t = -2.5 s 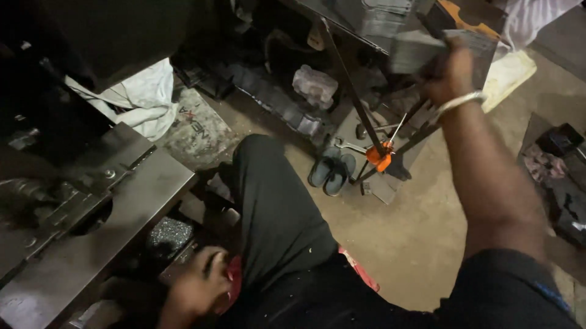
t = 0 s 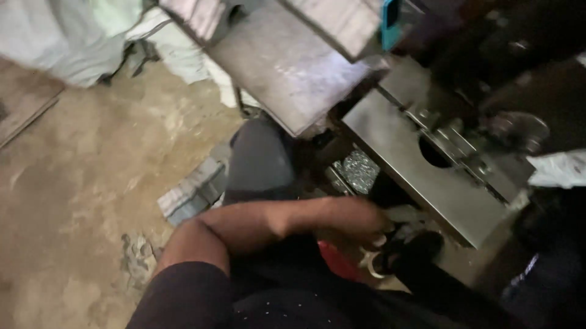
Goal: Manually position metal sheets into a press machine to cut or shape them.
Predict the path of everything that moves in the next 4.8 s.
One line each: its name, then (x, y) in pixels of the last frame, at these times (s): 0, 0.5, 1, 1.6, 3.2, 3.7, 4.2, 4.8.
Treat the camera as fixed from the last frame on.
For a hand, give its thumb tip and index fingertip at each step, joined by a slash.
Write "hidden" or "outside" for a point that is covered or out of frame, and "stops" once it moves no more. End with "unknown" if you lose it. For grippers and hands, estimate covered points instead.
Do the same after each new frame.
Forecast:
stack of notched metal blanks: hidden outside outside outside (292, 44) (281, 42) (351, 64) (385, 64)
left hand: (355, 247)/(368, 238) (234, 15)/outside (220, 1)/outside outside (301, 61)/(288, 28) (294, 62)/(284, 37) (360, 93)/(354, 50) (366, 104)/(373, 69)

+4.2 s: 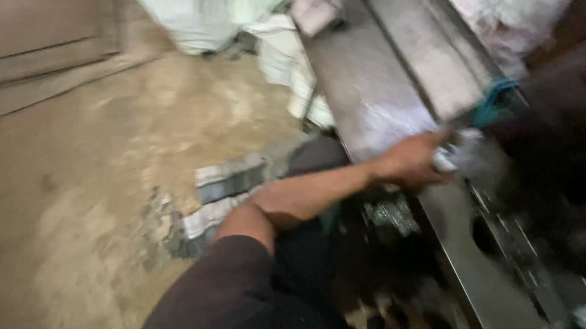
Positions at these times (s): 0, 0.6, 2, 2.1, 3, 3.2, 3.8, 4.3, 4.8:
stack of notched metal blanks: (461, 153) (486, 160) (489, 178) (491, 178) (571, 189) stops
notched metal plate: hidden hidden hidden hidden (584, 241) (572, 251) (584, 250) outside (552, 271)
left hand: (449, 176)/(458, 135) (443, 183)/(465, 154) (440, 185)/(446, 163) (444, 186)/(450, 166) (476, 251)/(497, 245) (474, 263)/(492, 255) (476, 264)/(498, 254) (477, 270)/(502, 253) (482, 201)/(489, 181)
right hand: outside/(388, 315) (388, 316)/(402, 301) (387, 317)/(396, 311) (386, 315)/(394, 309) (380, 306)/(378, 307) (384, 319)/(396, 323) (543, 280)/(549, 282) (485, 276)/(502, 257) (495, 265)/(487, 260)

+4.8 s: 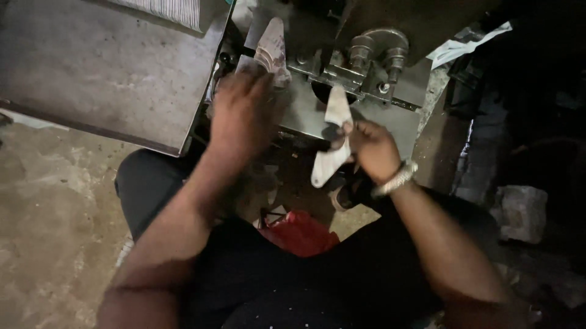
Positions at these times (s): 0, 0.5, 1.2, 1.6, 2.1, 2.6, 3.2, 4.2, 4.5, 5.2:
notched metal plate: (337, 137) (342, 127) (391, 133) (405, 106) (408, 99) (408, 99) (408, 99) hidden hidden hidden
notched metal plate: hidden hidden (347, 95) (348, 96) (341, 94) (339, 130) (341, 112) (407, 105) (400, 100) (407, 96)
notched metal plate: hidden hidden hidden hidden hidden hidden hidden (351, 95) (348, 94) (340, 132)
left hand: (282, 98)/(271, 76) (258, 103)/(267, 76) (334, 138)/(344, 119) (334, 139)/(341, 116) (333, 137)/(340, 115) (283, 90)/(273, 64) (261, 92)/(270, 63) (340, 131)/(346, 107) (338, 133)/(344, 109) (303, 95)/(297, 70)
right hand: (346, 128)/(340, 130) (350, 103)/(345, 112) (403, 126)/(398, 124) (414, 86)/(422, 87) (359, 125)/(354, 94) (345, 118)/(340, 129) (355, 92)/(349, 101) (427, 85)/(429, 83) (426, 87)/(434, 81) (349, 128)/(346, 135)

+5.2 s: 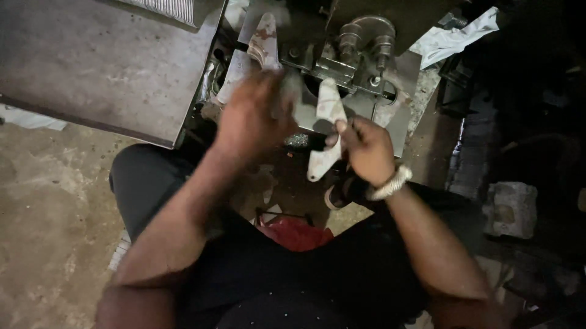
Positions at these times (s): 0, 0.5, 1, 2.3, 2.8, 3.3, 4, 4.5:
notched metal plate: (331, 133) (329, 113) (325, 108) (393, 103) (397, 91) (397, 91) hidden hidden
notched metal plate: (262, 50) (259, 50) (256, 44) (346, 94) (321, 120) (326, 113) (388, 110) (387, 94)
left hand: (292, 97)/(285, 73) (244, 92)/(251, 69) (244, 83)/(248, 62) (339, 130)/(343, 110) (302, 103)/(290, 78) (249, 89)/(250, 64) (327, 124)/(330, 103) (327, 129)/(331, 107)
right hand: (340, 128)/(338, 135) (339, 92)/(332, 101) (340, 96)/(334, 100) (412, 91)/(417, 83) (343, 134)/(342, 131) (338, 90)/(333, 103) (410, 101)/(405, 101) (411, 78)/(422, 68)

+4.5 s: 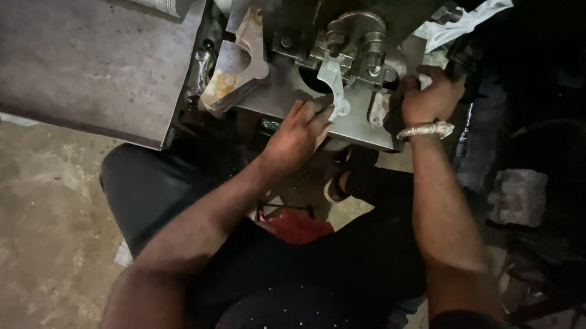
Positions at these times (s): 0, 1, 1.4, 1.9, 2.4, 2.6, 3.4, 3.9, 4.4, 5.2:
notched metal plate: (388, 95) (399, 90) (399, 90) (399, 90) hidden hidden hidden hidden hidden hidden
notched metal plate: (335, 91) (329, 110) (327, 109) (341, 117) (387, 103) (383, 95) (395, 90) (395, 90) (395, 90) hidden
notched metal plate: (245, 62) (252, 55) (254, 53) (313, 108) (330, 97) (328, 92) (319, 125) (319, 109) (323, 99) (395, 90)
notched metal plate: hidden hidden hidden (239, 64) (239, 64) (239, 64) (239, 64) (247, 53) (293, 84) (340, 84)
left hand: (328, 132)/(332, 109) (250, 87)/(248, 65) (242, 87)/(247, 68) (308, 134)/(325, 113) (327, 133)/(330, 111) (327, 131)/(331, 108) (274, 91)/(268, 66) (235, 91)/(242, 70) (295, 118)/(302, 93) (330, 126)/(337, 103)
right hand: (413, 79)/(424, 68) (338, 93)/(333, 102) (341, 89)/(333, 97) (357, 119)/(353, 117) (409, 81)/(411, 78) (413, 80)/(421, 72) (330, 118)/(324, 125) (333, 91)/(326, 100) (340, 95)/(337, 101) (416, 75)/(420, 68)

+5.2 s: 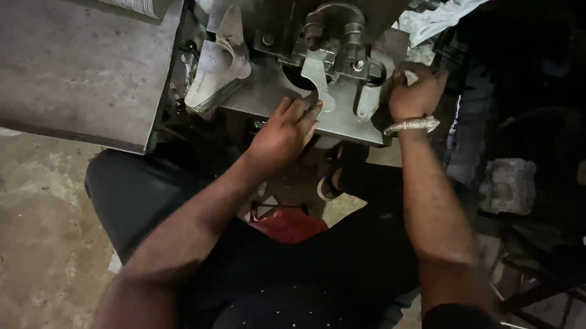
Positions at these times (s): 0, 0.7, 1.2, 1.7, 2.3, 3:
notched metal plate: (377, 90) (362, 86) (362, 86) hidden hidden hidden
notched metal plate: (319, 86) (298, 120) (317, 111) (294, 127) (386, 118) (374, 98)
notched metal plate: (226, 59) (226, 59) (245, 57) (222, 78) (300, 107) (316, 94)
left hand: (315, 128)/(322, 104) (303, 125)/(295, 101) (232, 96)/(238, 82) (237, 121)/(248, 108) (295, 145)/(302, 131) (310, 131)/(315, 111)
right hand: (399, 74)/(402, 67) (323, 130)/(316, 119) (332, 93)/(325, 99) (314, 108)/(307, 107) (399, 110)/(401, 113) (397, 82)/(403, 76)

